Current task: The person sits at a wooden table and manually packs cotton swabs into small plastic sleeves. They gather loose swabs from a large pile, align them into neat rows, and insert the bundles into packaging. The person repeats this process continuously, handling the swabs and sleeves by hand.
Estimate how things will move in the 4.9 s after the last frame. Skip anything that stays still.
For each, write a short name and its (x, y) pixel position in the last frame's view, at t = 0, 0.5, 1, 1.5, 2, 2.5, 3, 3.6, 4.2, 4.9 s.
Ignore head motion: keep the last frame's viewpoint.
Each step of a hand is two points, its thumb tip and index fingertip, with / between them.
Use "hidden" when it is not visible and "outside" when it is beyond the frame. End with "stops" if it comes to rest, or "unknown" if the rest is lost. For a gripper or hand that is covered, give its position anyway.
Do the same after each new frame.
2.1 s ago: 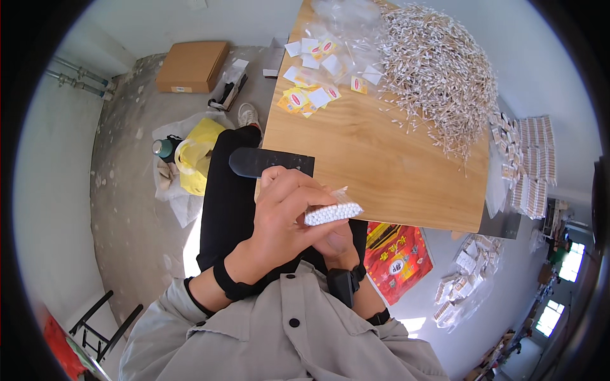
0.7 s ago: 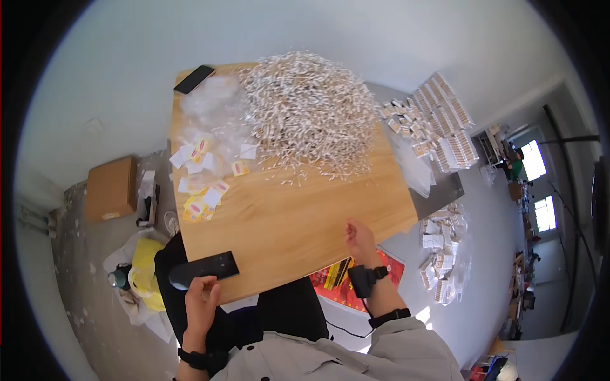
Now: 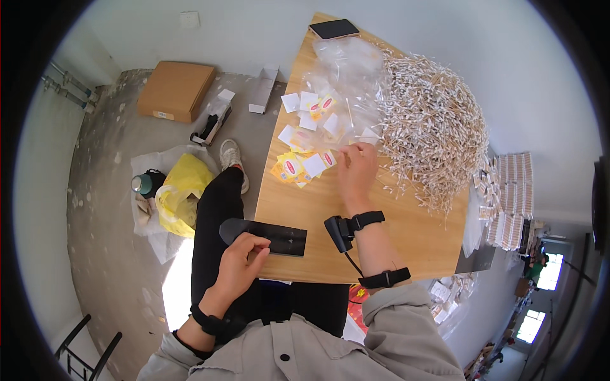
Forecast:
clear plastic sleeve: hidden (354, 188) (292, 249) (296, 267) (285, 254) (292, 260) (263, 265) (222, 231) (241, 231) (243, 233)
left hand: (265, 251)/(267, 244) (298, 252)/(296, 232) (268, 237)/(273, 246) (297, 279)/(305, 244) (290, 269)/(282, 266) (287, 280)/(287, 261) (262, 274)/(264, 245) (225, 245)/(230, 212) (261, 260)/(267, 223) (333, 255)/(347, 223)
right hand: (338, 155)/(345, 149) (360, 207)/(358, 202) (314, 258)/(311, 255) (296, 271)/(298, 271) (292, 272)/(298, 272) (299, 253)/(288, 255) (283, 258)/(275, 260) (294, 252)/(286, 250) (338, 228)/(346, 215) (368, 205)/(369, 198)

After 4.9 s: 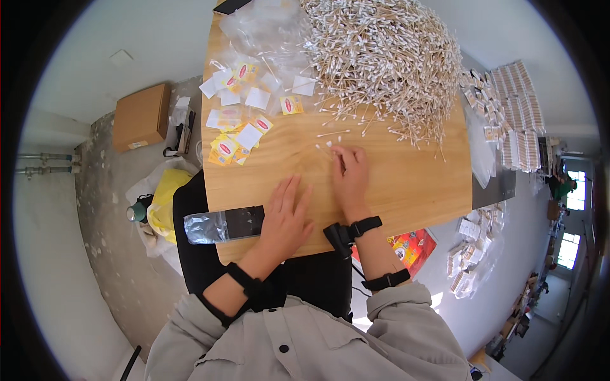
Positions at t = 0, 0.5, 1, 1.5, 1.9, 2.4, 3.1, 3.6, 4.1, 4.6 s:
row of cotton swabs: (330, 146) (311, 180) (306, 189) (314, 195) (312, 196) (314, 197) (311, 197) (310, 197) (309, 188) (308, 194)
left hand: (311, 223)/(310, 185) (309, 211)/(294, 173) (307, 222)/(294, 183) (309, 223)/(297, 175) stops
right hand: (336, 158)/(334, 150) (327, 176)/(330, 165) (326, 172)/(327, 167) (341, 184)/(341, 179) (324, 171)/(324, 167) (317, 178)/(317, 174) (324, 198)/(325, 187) (321, 211)/(321, 199) (329, 195)/(332, 191) (318, 207)/(319, 200)

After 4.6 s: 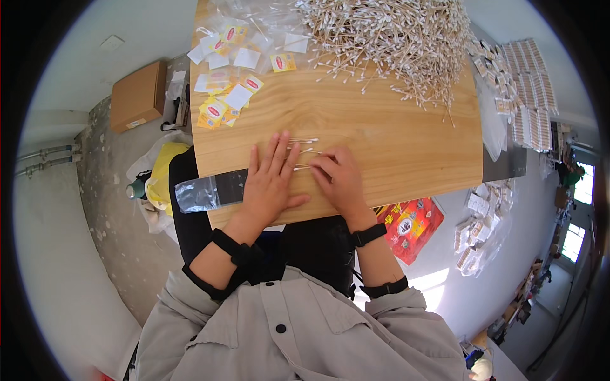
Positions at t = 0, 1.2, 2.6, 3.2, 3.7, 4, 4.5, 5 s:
row of cotton swabs: (303, 155) (304, 155) (302, 155) (314, 158) (296, 161) (301, 159) (295, 171) (296, 171)
left hand: (306, 198)/(294, 142) (308, 195)/(294, 137) (308, 221)/(299, 169) (306, 211)/(306, 147) (306, 197)/(270, 149) (297, 176)/(290, 140) (305, 203)/(287, 158) (306, 204)/(289, 158)
right hand: (315, 169)/(315, 161) (319, 145)/(320, 140) (327, 174)/(328, 169) (350, 150)/(345, 133) (332, 150)/(324, 130) (342, 150)/(328, 132) (327, 93)/(341, 77) (345, 109)/(342, 105)

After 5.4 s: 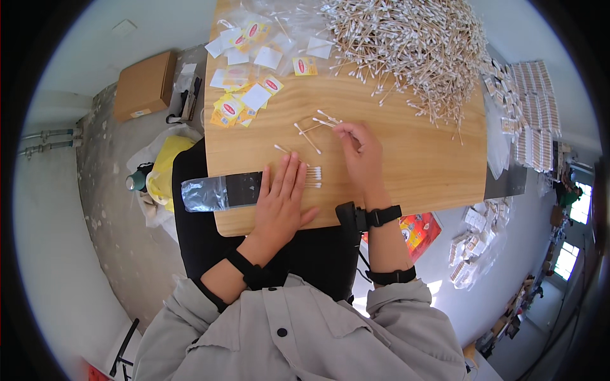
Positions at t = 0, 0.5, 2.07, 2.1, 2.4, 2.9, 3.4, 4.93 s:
right hand: (341, 133)/(337, 128) (314, 137)/(314, 129) (325, 155)/(326, 147) (325, 157)/(326, 149) (344, 150)/(346, 145) (325, 148)/(326, 143) (321, 138)/(326, 120) (334, 124)/(330, 116)

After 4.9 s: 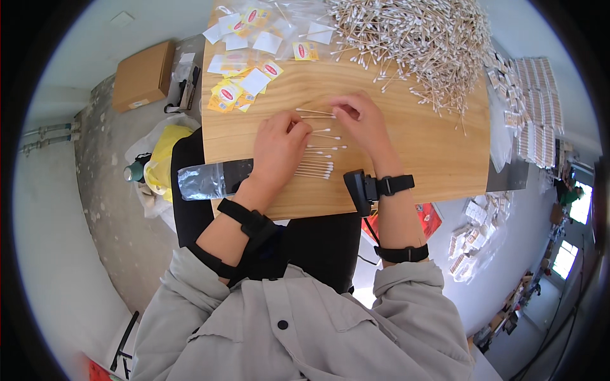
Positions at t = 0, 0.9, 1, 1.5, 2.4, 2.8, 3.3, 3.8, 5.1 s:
row of cotton swabs: (314, 160) (315, 155) (313, 154) (312, 147) (309, 149) (310, 149) (308, 156) (284, 167) (267, 172)
left hand: (307, 136)/(309, 130) (312, 178)/(292, 119) (308, 178)/(282, 119) (314, 179)/(303, 111) (321, 189)/(293, 128) (325, 187)/(296, 129) (318, 188)/(295, 133) (300, 198)/(269, 144) (274, 190)/(253, 152)
right hand: (335, 110)/(331, 102) (370, 132)/(357, 113) (368, 133)/(356, 113) (369, 135)/(354, 116) (328, 129)/(331, 118) (323, 131)/(324, 127) (330, 139)/(325, 123) (344, 129)/(347, 121) (287, 151)/(279, 135)

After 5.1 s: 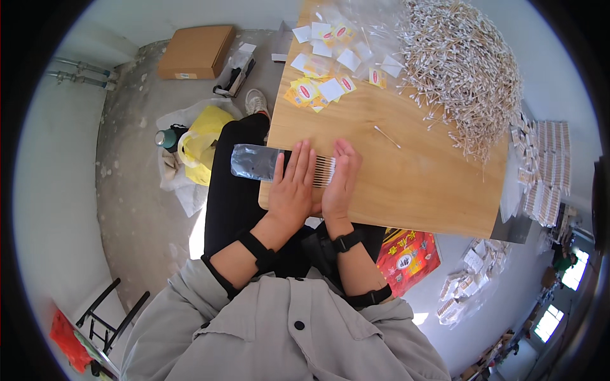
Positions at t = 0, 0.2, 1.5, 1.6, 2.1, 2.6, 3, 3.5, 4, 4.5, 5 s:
clear plastic sleeve: (254, 162) (254, 162) (254, 162) (254, 162) (254, 162) (254, 162) (255, 156) (252, 156) (248, 157) (248, 151) (247, 151)
row of cotton swabs: (318, 170) (313, 169) (306, 168) (307, 167) (312, 169) (310, 168) (305, 167) (302, 166) (301, 166) (298, 166) (283, 163)
left hand: (317, 189)/(310, 150) (315, 189)/(304, 148) (316, 195)/(308, 152) (321, 200)/(309, 153) (316, 201)/(305, 151) (321, 208)/(306, 153) (281, 178)/(272, 170) (286, 166)/(271, 158) (283, 167)/(272, 160) (276, 163)/(267, 163) (277, 161)/(269, 162)
right hand: (344, 156)/(338, 141) (336, 154)/(335, 140) (331, 146)/(336, 124) (332, 149)/(335, 123) (338, 155)/(340, 139) (332, 146)/(342, 126) (328, 145)/(335, 125) (326, 143)/(333, 124) (325, 144)/(331, 124) (322, 145)/(329, 123) (301, 142)/(307, 120)

